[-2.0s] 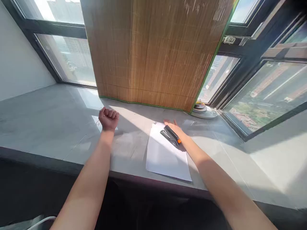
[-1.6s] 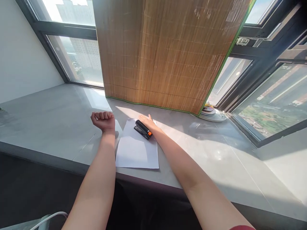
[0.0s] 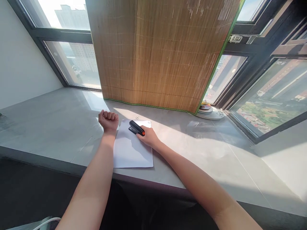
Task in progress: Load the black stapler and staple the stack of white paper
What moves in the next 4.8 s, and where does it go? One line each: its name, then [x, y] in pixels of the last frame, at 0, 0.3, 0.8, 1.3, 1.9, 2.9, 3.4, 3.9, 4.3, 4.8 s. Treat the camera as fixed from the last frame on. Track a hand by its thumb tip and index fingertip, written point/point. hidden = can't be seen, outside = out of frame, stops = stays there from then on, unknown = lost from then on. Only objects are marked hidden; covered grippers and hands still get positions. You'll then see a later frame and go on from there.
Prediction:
black stapler with orange button: [137, 128] [137, 129] [162, 133] [172, 138] [173, 138] [172, 140] [173, 140] [172, 139] [172, 140] [175, 142]
stack of white paper: [133, 146] [133, 146] [158, 153] [170, 157] [173, 158] [177, 164] stops
left hand: [103, 108]/[105, 119] [104, 108]/[105, 119] [104, 109]/[105, 118] [111, 108]/[110, 117] [157, 143]/[156, 135] [155, 143]/[155, 135] [156, 143]/[155, 135] [159, 145]/[156, 135] stops
right hand: [137, 135]/[137, 131] [138, 135]/[139, 133] [165, 140]/[164, 140] [173, 142]/[172, 138] [176, 143]/[172, 138] [184, 138]/[179, 135] [184, 138]/[177, 136] [183, 136]/[177, 136] [182, 136]/[178, 134] [178, 135]/[177, 132]

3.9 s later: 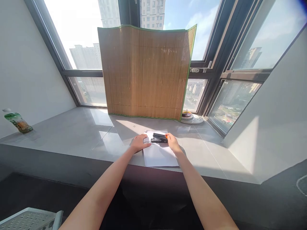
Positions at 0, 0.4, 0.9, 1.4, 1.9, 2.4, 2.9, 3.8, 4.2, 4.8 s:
black stapler with orange button: [159, 138] [159, 138] [159, 138] [160, 138] [160, 136] [153, 136] [152, 136] [160, 137] stops
longer strip of staples: hidden hidden hidden hidden hidden hidden hidden [156, 142] [158, 142] [172, 134]
left hand: [150, 144]/[149, 137] [150, 144]/[149, 137] [150, 144]/[148, 137] [150, 144]/[148, 137] [139, 129]/[141, 126] [138, 135]/[144, 133] [139, 136]/[143, 132] [157, 138]/[155, 148] [158, 139]/[154, 149] [163, 148]/[152, 151]
right hand: [167, 136]/[164, 137] [167, 136]/[164, 135] [162, 134]/[163, 133] [162, 141]/[161, 137] [162, 138]/[161, 134] [160, 139]/[155, 138] [159, 140]/[155, 138] [162, 136]/[161, 135] [159, 144]/[159, 143] [181, 125]/[182, 126]

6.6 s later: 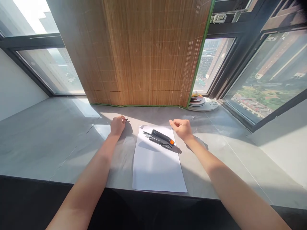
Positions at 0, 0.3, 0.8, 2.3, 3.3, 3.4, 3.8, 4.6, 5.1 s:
black stapler with orange button: [161, 139] [161, 139] [161, 139] [162, 139] [162, 139] [162, 139] [161, 139] [168, 123] [177, 123]
short strip of staples: [126, 119] [128, 116] [132, 115] [148, 134] [148, 134] hidden hidden hidden hidden
left hand: [124, 121]/[125, 121] [131, 118]/[129, 119] [132, 117]/[131, 115] [149, 135]/[149, 134] [148, 135]/[149, 135] [146, 134]/[147, 134] [146, 132]/[145, 132] [147, 123]/[145, 125] [146, 126]/[146, 128]
right hand: [170, 121]/[178, 129] [170, 121]/[179, 129] [168, 123]/[177, 130] [161, 133]/[164, 138] [161, 133]/[166, 139] [161, 133]/[166, 139] [159, 142]/[162, 138] [169, 122]/[166, 120] [181, 122]/[177, 118]

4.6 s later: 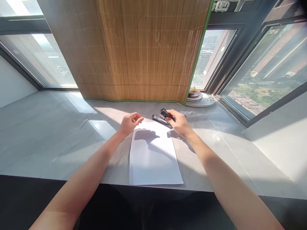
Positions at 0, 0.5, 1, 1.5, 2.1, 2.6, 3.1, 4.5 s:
black stapler with orange button: [164, 118] [174, 119] [170, 121] [168, 121] [167, 121] [168, 121] [167, 121] [171, 119]
right hand: [165, 118]/[162, 115] [177, 118]/[174, 113] [169, 117]/[168, 118] [168, 114]/[169, 123] [168, 114]/[169, 124] [169, 114]/[169, 124] [169, 115]/[169, 124] [167, 115]/[167, 112]

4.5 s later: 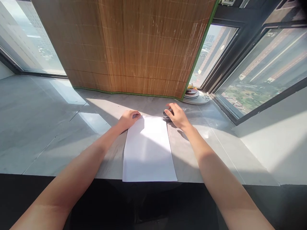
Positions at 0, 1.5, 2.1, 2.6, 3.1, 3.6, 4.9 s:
black stapler with orange button: [168, 115] [166, 130] [190, 133] [190, 133] [190, 133] [169, 131] [119, 126]
stack of white paper: [149, 149] [172, 154] [192, 152] [192, 152] [192, 152] [169, 151] [116, 146]
left hand: [140, 115]/[141, 118] [126, 111]/[127, 113] [126, 111]/[128, 113] [126, 112]/[128, 113] [124, 108]/[124, 111] [64, 98]/[71, 107] [59, 95]/[71, 108]
right hand: [165, 110]/[165, 107] [174, 138]/[165, 133] [199, 114]/[195, 115] [197, 117]/[199, 121] [183, 117]/[180, 113] [164, 117]/[160, 110] [134, 106]/[134, 108]

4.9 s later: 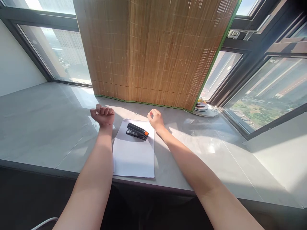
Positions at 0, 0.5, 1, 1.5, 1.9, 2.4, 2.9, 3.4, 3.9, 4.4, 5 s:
black stapler with orange button: [137, 132] [137, 132] [137, 132] [137, 132] [137, 132] [139, 132] [160, 135] [164, 133] [166, 126] stops
stack of white paper: [134, 150] [134, 150] [134, 150] [134, 150] [134, 150] [135, 152] [162, 156] [165, 153] [161, 151] stops
left hand: [93, 102]/[99, 113] [105, 102]/[105, 112] [107, 102]/[107, 112] [107, 103]/[107, 111] [113, 103]/[111, 112] [116, 102]/[113, 112] [121, 104]/[117, 111] [151, 126]/[153, 125] [151, 127]/[154, 123] [152, 129]/[153, 124] [152, 129]/[153, 124]
right hand: [150, 114]/[149, 116] [190, 115]/[196, 121] [187, 115]/[193, 122] [181, 116]/[186, 124] [146, 133]/[146, 127] [147, 139]/[146, 135] [171, 142]/[170, 137] [174, 139]/[172, 135] [168, 130]/[170, 130] [168, 129]/[166, 125] [168, 128]/[166, 124]

